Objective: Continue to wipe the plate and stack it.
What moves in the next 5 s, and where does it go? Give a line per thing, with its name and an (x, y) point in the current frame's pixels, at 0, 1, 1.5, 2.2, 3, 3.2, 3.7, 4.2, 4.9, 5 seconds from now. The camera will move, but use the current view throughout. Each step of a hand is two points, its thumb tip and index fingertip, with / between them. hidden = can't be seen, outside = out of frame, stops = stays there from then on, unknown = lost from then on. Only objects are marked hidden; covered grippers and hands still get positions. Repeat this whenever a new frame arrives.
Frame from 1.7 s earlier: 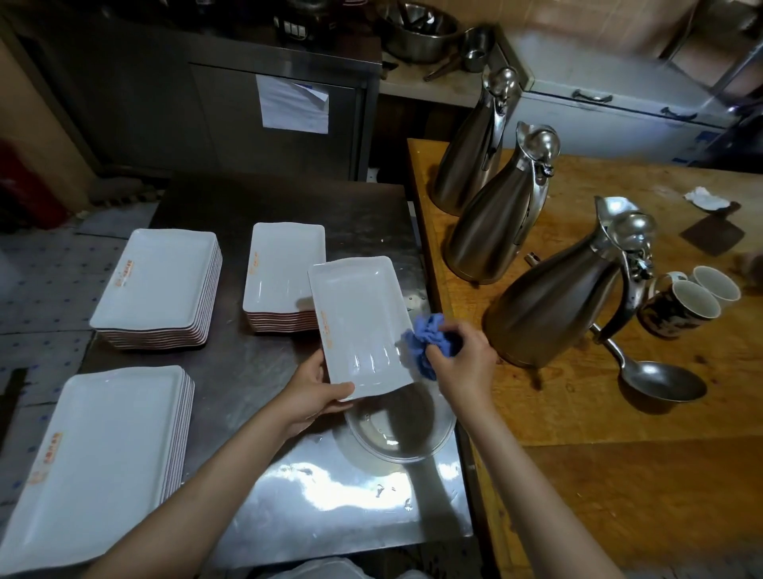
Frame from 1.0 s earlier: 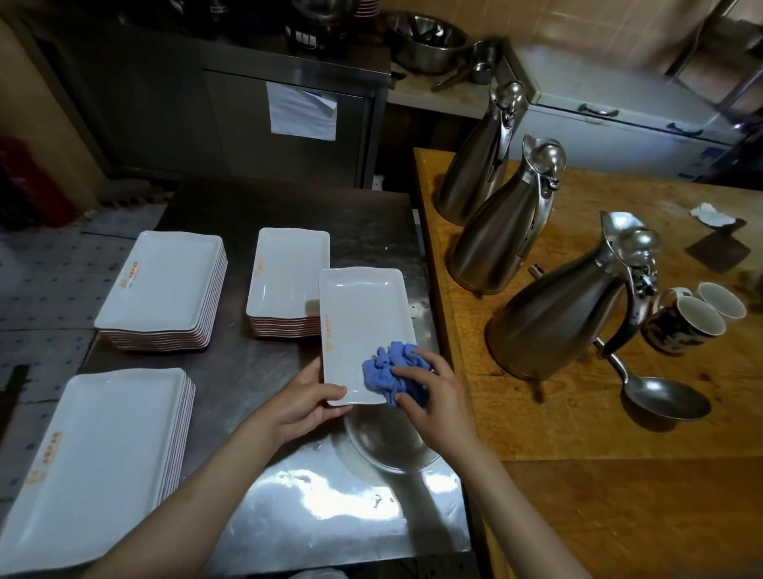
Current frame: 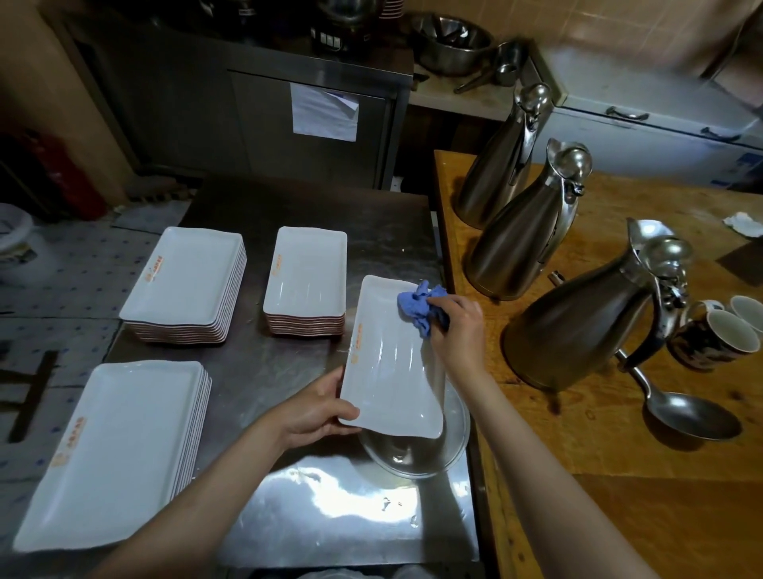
white rectangular plate: (395, 356) (397, 351) (397, 344) (397, 352) (389, 335) (384, 332) (381, 327) (383, 326) (375, 321) (377, 321)
blue cloth: (422, 306) (397, 296) (386, 323) (395, 305) (364, 361) (365, 370) (380, 366) (366, 378) (391, 366) (390, 365)
left hand: (360, 418)/(374, 368) (364, 409)/(375, 365) (362, 405)/(373, 361) (365, 411)/(375, 363) (359, 387)/(369, 357) (362, 385)/(366, 353) (363, 383)/(368, 349) (362, 386)/(368, 351) (354, 386)/(359, 345) (355, 387)/(361, 346)
right hand: (430, 319)/(429, 297) (390, 305)/(416, 289) (407, 333)/(398, 301) (410, 315)/(414, 287) (385, 369)/(374, 360) (385, 384)/(377, 379) (414, 368)/(401, 332) (378, 378)/(371, 365) (386, 379)/(406, 361) (389, 378)/(403, 360)

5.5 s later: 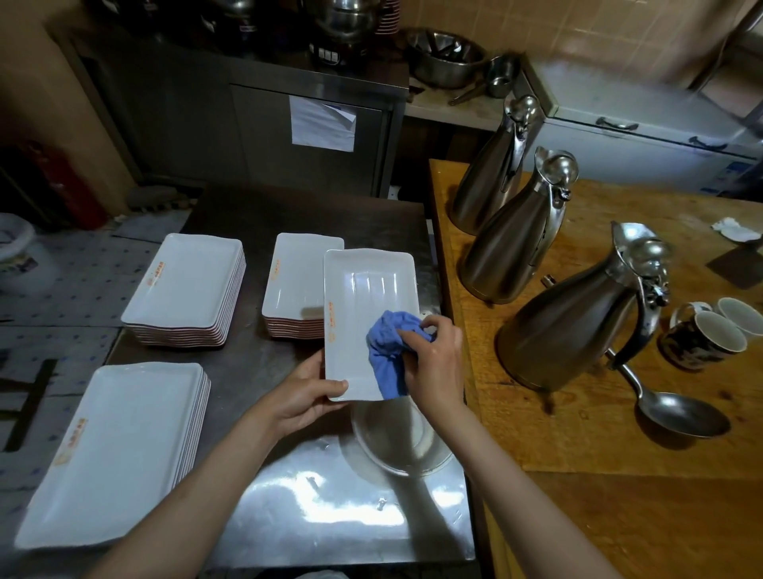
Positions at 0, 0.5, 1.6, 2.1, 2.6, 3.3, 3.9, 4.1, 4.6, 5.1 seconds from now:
white rectangular plate: (372, 322) (382, 338) (375, 329) (328, 320) (298, 296) (304, 287) (306, 276) stops
blue cloth: (392, 346) (405, 311) (359, 377) (372, 360) (349, 350) (347, 339) (350, 344) (350, 343) (345, 369) (322, 419)
left hand: (349, 389)/(353, 347) (353, 404)/(361, 357) (353, 387)/(361, 354) (308, 370)/(311, 341) (279, 332)/(277, 314) (285, 330)/(271, 304) (289, 327)/(268, 301) (285, 323)/(267, 301) (288, 375)/(285, 355) (304, 432)/(300, 409)
right hand: (410, 361)/(400, 342) (428, 307)/(424, 285) (385, 372)/(365, 361) (400, 360)/(382, 354) (373, 349)/(358, 348) (367, 336)/(351, 330) (369, 340)/(352, 332) (370, 339)/(354, 331) (366, 364)/(354, 363) (333, 425)/(327, 408)

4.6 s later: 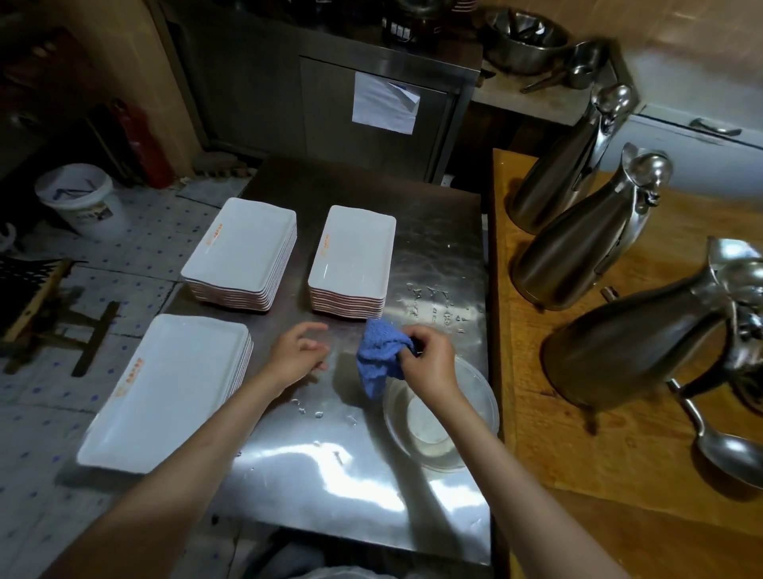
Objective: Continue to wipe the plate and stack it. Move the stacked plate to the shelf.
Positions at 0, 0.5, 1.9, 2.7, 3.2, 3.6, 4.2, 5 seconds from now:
blue cloth: (381, 353) (353, 402) (339, 443) stops
stack of white rectangular plates: (169, 392) (169, 392) (169, 392) (178, 396) (174, 391) (185, 387) (316, 408) outside
left hand: (326, 350)/(325, 330) (336, 409)/(335, 385) (161, 426)/(165, 403) (147, 418)/(137, 379) (150, 413)/(155, 367) (159, 410)/(163, 351) (262, 434)/(314, 344) outside
right hand: (404, 352)/(393, 348) (364, 406)/(361, 389) (215, 442)/(257, 399) (170, 421)/(221, 380) (160, 429)/(208, 370) (171, 431)/(223, 370) (294, 471)/(373, 406) outside

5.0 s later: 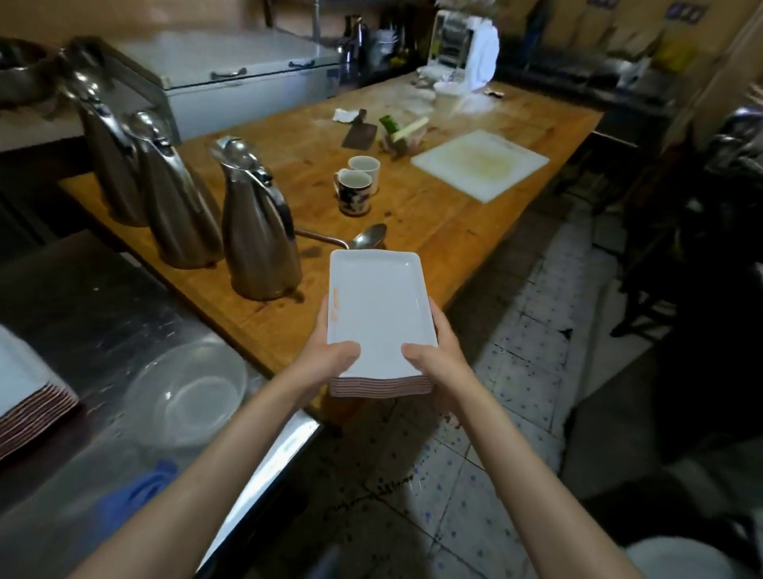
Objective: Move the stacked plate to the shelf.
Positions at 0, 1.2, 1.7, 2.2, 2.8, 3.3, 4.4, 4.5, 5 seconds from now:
stack of white rectangular plates: (380, 320) (595, 232) (601, 190) (637, 166) (641, 141) (645, 126) (643, 95) (643, 93) (638, 85)
left hand: (381, 346)/(348, 288) (608, 237)/(574, 211) (597, 196)/(584, 176) (647, 161)/(623, 156) (631, 150)/(624, 133) (633, 134)/(626, 122) (634, 102)/(628, 92) (635, 100)/(626, 91) (630, 94)/(624, 84)
right hand: (399, 344)/(413, 293) (595, 260)/(612, 233) (602, 215)/(619, 195) (636, 185)/(646, 175) (643, 157)/(652, 139) (648, 137)/(660, 124) (647, 105)/(651, 97) (648, 101)/(650, 93) (645, 90)/(641, 85)

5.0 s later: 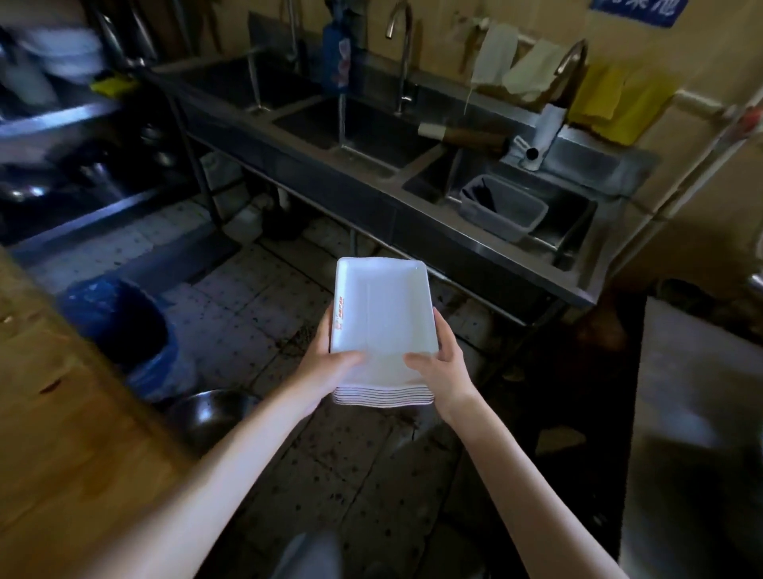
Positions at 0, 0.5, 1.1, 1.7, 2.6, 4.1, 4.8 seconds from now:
stack of white rectangular plates: (383, 328) (360, 232) (329, 168) (235, 142) (109, 68) outside outside
left hand: (361, 357)/(348, 301) (352, 248)/(326, 214) (341, 170)/(307, 160) (240, 141)/(195, 129) (112, 61)/(71, 58) outside outside
right hand: (404, 359)/(414, 307) (378, 248)/(381, 215) (352, 175)/(342, 150) (256, 142)/(248, 118) (130, 66)/(120, 45) outside outside

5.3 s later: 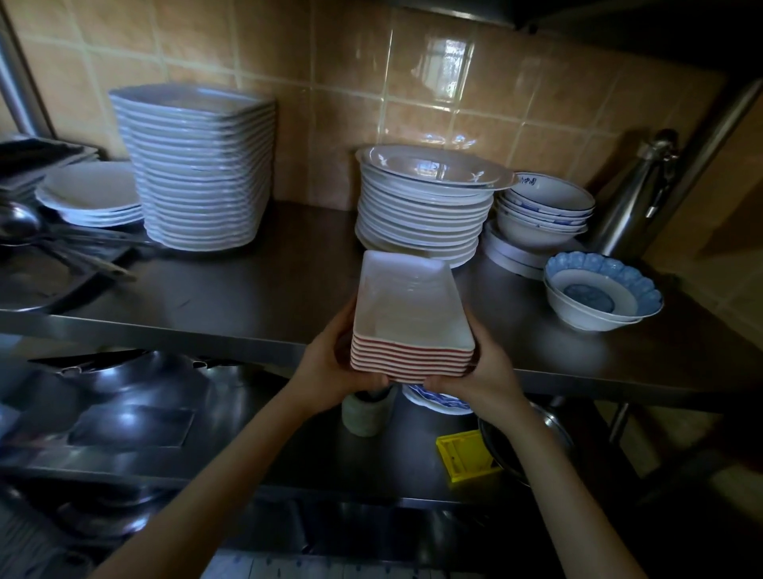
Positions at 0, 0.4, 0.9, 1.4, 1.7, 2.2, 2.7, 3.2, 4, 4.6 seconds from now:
stack of white rectangular plates: (410, 316) (418, 305) (417, 294) (411, 300) (411, 300) (411, 300) (411, 300) hidden hidden hidden
left hand: (393, 378)/(360, 300) (404, 356)/(373, 289) (402, 337)/(370, 277) (377, 361)/(366, 312) (352, 382)/(347, 353) (242, 543)/(215, 488) outside unknown
right hand: (420, 385)/(451, 302) (431, 362)/(461, 302) (427, 347)/(458, 298) (449, 361)/(468, 338) (418, 402)/(425, 385) (317, 532)/(320, 460) outside unknown

